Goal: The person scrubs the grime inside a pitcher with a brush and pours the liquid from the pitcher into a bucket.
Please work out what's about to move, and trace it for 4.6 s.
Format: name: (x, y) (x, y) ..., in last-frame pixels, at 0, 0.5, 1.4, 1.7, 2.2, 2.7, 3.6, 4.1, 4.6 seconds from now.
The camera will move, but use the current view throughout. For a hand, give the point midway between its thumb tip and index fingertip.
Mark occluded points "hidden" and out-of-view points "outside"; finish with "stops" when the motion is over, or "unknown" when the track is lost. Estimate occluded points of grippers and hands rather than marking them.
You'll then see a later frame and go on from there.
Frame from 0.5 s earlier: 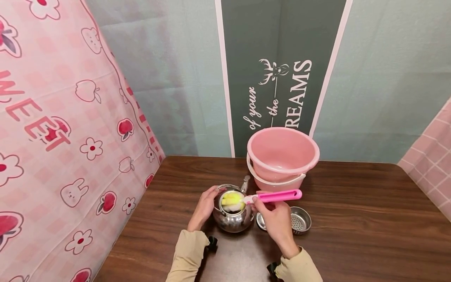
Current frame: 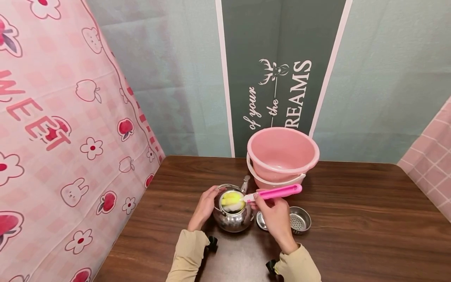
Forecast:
pink-handled sponge brush: (260, 196) (259, 193) (256, 187) (255, 185) (253, 183) (250, 180) (245, 179) (243, 185) (241, 190)
right hand: (260, 195) (259, 193) (256, 187) (254, 186) (251, 185) (249, 182) (244, 184) (241, 189) (239, 194)

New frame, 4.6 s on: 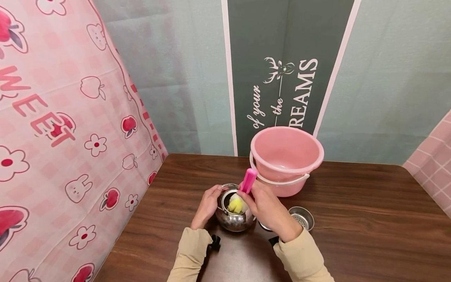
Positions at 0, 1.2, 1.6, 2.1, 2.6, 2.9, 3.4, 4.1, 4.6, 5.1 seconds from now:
pink-handled sponge brush: (245, 190) (248, 201) (251, 201) (254, 199) (259, 198) (261, 196) (260, 194) (257, 186) (253, 181) (245, 178)
right hand: (242, 193) (247, 203) (250, 203) (253, 199) (257, 198) (260, 196) (260, 193) (255, 187) (251, 182) (245, 181)

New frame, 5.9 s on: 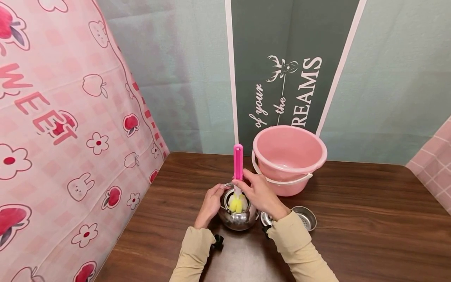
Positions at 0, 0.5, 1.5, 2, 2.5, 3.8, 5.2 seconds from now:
pink-handled sponge brush: (238, 179) (234, 181) (230, 193) (236, 195) (242, 197) (254, 190) (253, 186)
right hand: (238, 182) (235, 188) (232, 197) (239, 199) (243, 202) (251, 193) (250, 191)

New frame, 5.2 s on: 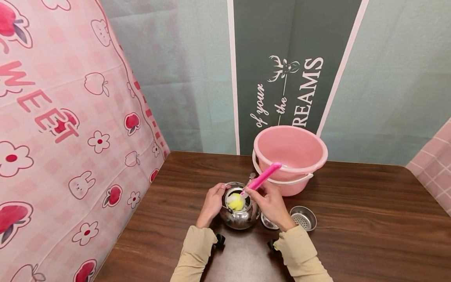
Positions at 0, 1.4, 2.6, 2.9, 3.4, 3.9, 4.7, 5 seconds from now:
pink-handled sponge brush: (254, 186) (245, 185) (242, 189) (244, 188) (246, 189) (250, 187) (255, 184) (255, 184)
right hand: (251, 190) (244, 190) (242, 194) (245, 194) (247, 192) (251, 189) stops

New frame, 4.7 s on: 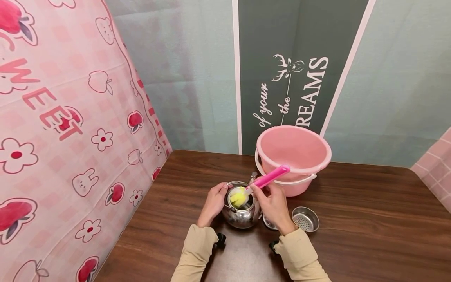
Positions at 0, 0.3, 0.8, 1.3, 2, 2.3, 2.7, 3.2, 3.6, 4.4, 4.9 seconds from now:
pink-handled sponge brush: (257, 184) (257, 184) (258, 185) (259, 188) (257, 195) (254, 198) (249, 204) (242, 210) (241, 206) (241, 199) (243, 194)
right hand: (256, 186) (256, 187) (258, 186) (258, 191) (255, 198) (251, 202) (246, 204) (241, 211) (242, 208) (242, 198) (245, 195)

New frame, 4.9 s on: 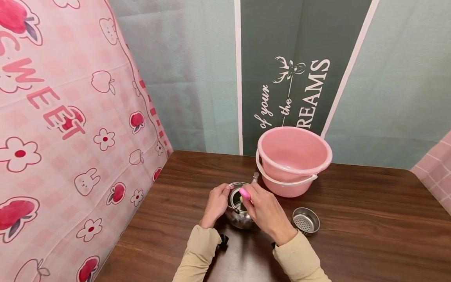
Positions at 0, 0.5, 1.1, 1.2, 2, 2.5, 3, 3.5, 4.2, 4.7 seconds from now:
pink-handled sponge brush: (245, 195) (247, 193) (252, 191) (253, 191) (260, 188) (264, 190) (267, 194) (269, 195) (269, 187) (264, 180)
right hand: (246, 196) (251, 195) (252, 192) (253, 192) (257, 190) (259, 190) (262, 193) (265, 194) (266, 187) (262, 181)

